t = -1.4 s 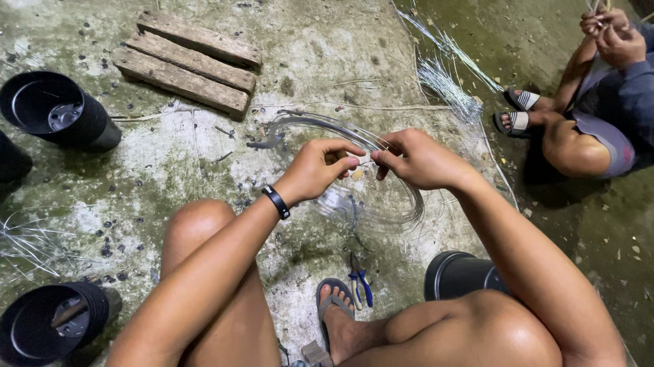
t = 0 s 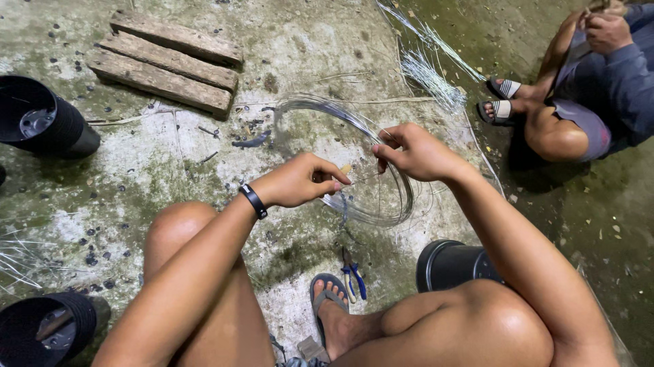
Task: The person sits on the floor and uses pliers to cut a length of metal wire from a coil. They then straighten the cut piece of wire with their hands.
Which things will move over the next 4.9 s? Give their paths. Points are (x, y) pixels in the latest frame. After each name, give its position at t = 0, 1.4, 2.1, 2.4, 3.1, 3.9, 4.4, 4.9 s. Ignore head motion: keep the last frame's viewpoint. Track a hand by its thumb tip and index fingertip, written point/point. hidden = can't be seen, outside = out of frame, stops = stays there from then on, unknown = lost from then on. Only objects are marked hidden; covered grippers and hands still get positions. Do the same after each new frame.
coil of silver metal wire: (344, 161) (343, 171) (297, 164) (292, 156) (295, 169) (307, 177) (318, 183) (296, 169)
left hand: (340, 188)/(349, 182) (258, 156)/(235, 143) (317, 125)/(327, 128) (304, 124)/(313, 126) (317, 133)/(326, 136) (330, 142)/(342, 143) (355, 153)/(357, 157) (322, 124)/(324, 133)
right hand: (371, 149)/(379, 159) (368, 151)/(373, 159) (329, 153)/(331, 148) (346, 140)/(345, 136) (367, 115)/(356, 104) (360, 128)/(347, 116) (355, 141)/(332, 128) (343, 159)/(332, 131)

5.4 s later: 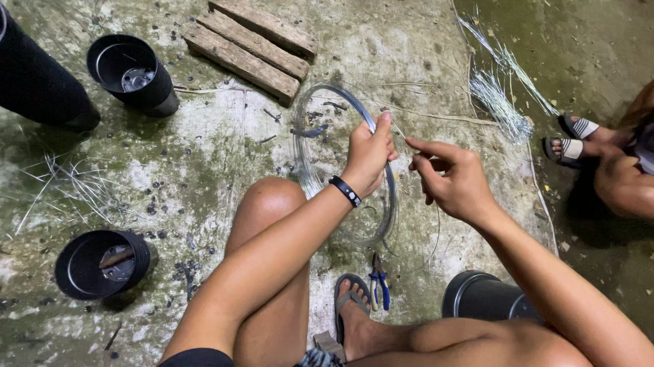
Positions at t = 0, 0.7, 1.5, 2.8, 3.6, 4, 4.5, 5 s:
coil of silver metal wire: (345, 163) (351, 161) (344, 147) (452, 178) (417, 211) (408, 226) (400, 226) (398, 224)
left hand: (387, 114)/(386, 129) (399, 126)/(401, 136) (374, 103)/(382, 116) (439, 147)/(423, 168) (415, 201)/(397, 217) (414, 214)/(402, 228) (417, 217)/(402, 229) (415, 217)/(393, 228)
right hand: (417, 161)/(407, 145) (418, 156)/(407, 145) (409, 152)/(403, 144) (361, 160)/(360, 148) (432, 135)/(438, 120) (476, 136)/(470, 135) (494, 137)/(496, 125) (516, 112)/(507, 116)

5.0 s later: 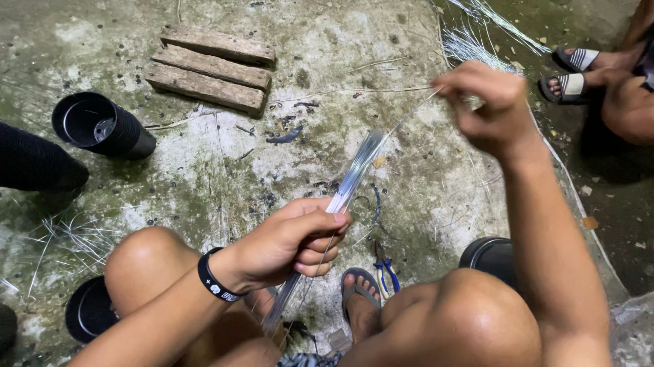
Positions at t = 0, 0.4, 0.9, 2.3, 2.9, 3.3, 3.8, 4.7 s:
coil of silver metal wire: (325, 226) (320, 219) (325, 211) (334, 175) (326, 118) (335, 107) (331, 130) (335, 113)
left hand: (340, 215)/(321, 231) (342, 205)/(329, 222) (340, 198)/(323, 214) (339, 111)/(348, 132) (335, 55)/(352, 65) (376, 64)/(393, 45) (368, 92)/(386, 94) (354, 66)/(374, 84)
right hand: (437, 80)/(428, 86) (388, 150)/(378, 140) (364, 117)/(356, 108) (373, 134)/(378, 83) (396, 144)/(392, 150) (430, 115)/(421, 133) (444, 131)/(432, 150) (394, 141)/(390, 131)

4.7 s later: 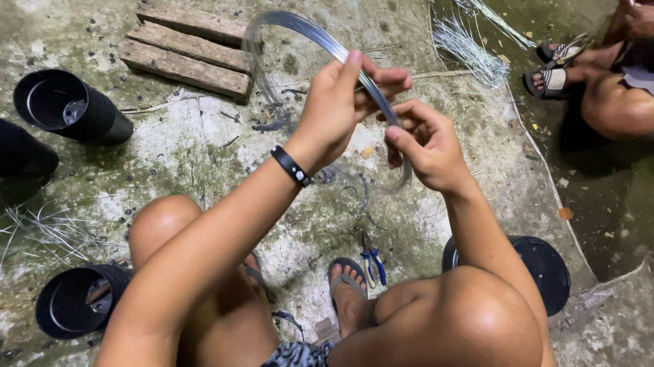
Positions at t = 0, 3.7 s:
coil of silver metal wire: (329, 100) (322, 111)
left hand: (350, 51)/(371, 72) outside
right hand: (389, 131)/(384, 121) (425, 176)/(410, 173)

